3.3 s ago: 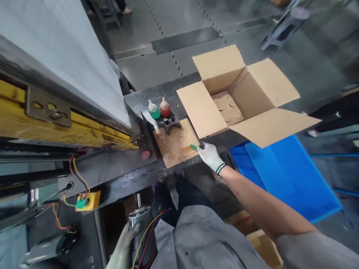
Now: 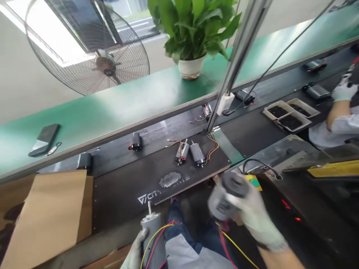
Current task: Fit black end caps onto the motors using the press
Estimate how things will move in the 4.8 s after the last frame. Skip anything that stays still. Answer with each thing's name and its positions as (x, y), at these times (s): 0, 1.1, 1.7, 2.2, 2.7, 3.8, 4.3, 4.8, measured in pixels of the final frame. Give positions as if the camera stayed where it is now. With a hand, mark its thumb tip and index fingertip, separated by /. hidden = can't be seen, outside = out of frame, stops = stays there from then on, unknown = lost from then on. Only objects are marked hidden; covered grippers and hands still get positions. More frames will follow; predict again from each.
grey motor with wires: (153, 239) (107, 244) (147, 178) outside outside outside stops
grey motor with wires: (226, 197) (158, 174) hidden hidden hidden hidden hidden hidden
left hand: (147, 227)/(158, 224) (101, 233)/(113, 227) (155, 187)/(155, 167) outside outside unknown
right hand: (202, 184)/(206, 172) (151, 166)/(156, 162) (171, 197)/(164, 219) outside outside unknown

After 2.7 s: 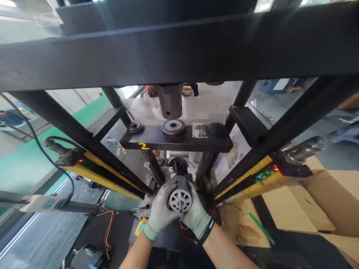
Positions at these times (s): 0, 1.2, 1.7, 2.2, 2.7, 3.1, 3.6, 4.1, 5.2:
grey motor with wires: (181, 197) (180, 174) stops
black round end cap: hidden hidden hidden outside (178, 223) (178, 160) (178, 165) stops

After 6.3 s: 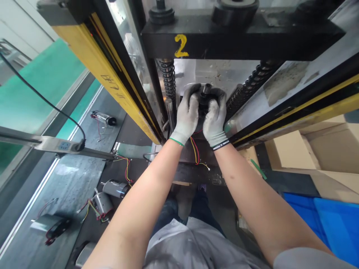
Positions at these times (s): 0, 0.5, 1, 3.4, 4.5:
grey motor with wires: (85, 254) (85, 254) (85, 254) outside outside
left hand: (197, 94)/(203, 87) (195, 91)/(201, 87) (161, 212)/(164, 194) outside outside
right hand: (213, 100)/(208, 93) (211, 101)/(207, 94) (170, 185)/(161, 172) outside unknown

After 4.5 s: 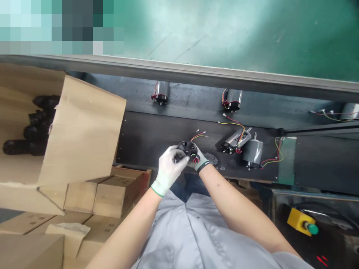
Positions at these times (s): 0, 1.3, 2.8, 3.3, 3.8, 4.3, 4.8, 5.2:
grey motor with wires: (188, 152) (191, 152) (212, 134) (242, 118) (279, 99) stops
grey motor with wires: (233, 99) (233, 99) (233, 99) (233, 99) (242, 108) (228, 184) outside outside
left hand: (185, 158)/(185, 157) (185, 147)/(182, 152) (172, 150)/(173, 146) unknown

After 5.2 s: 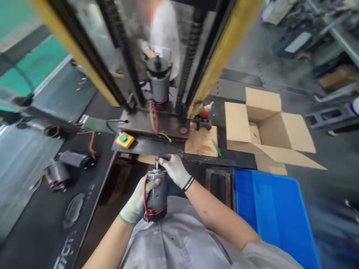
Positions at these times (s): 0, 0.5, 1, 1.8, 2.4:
grey motor with wires: (156, 194) (176, 168) (167, 168) (168, 169) (188, 161)
left hand: (162, 178)/(165, 173) (173, 163)/(171, 164) (166, 162)/(164, 165) (168, 165)/(166, 167) (190, 163)/(188, 159)
right hand: (157, 159)/(157, 164) (222, 147)/(222, 147) (224, 146)/(221, 144) (218, 150)/(217, 151) (220, 147)/(219, 147)

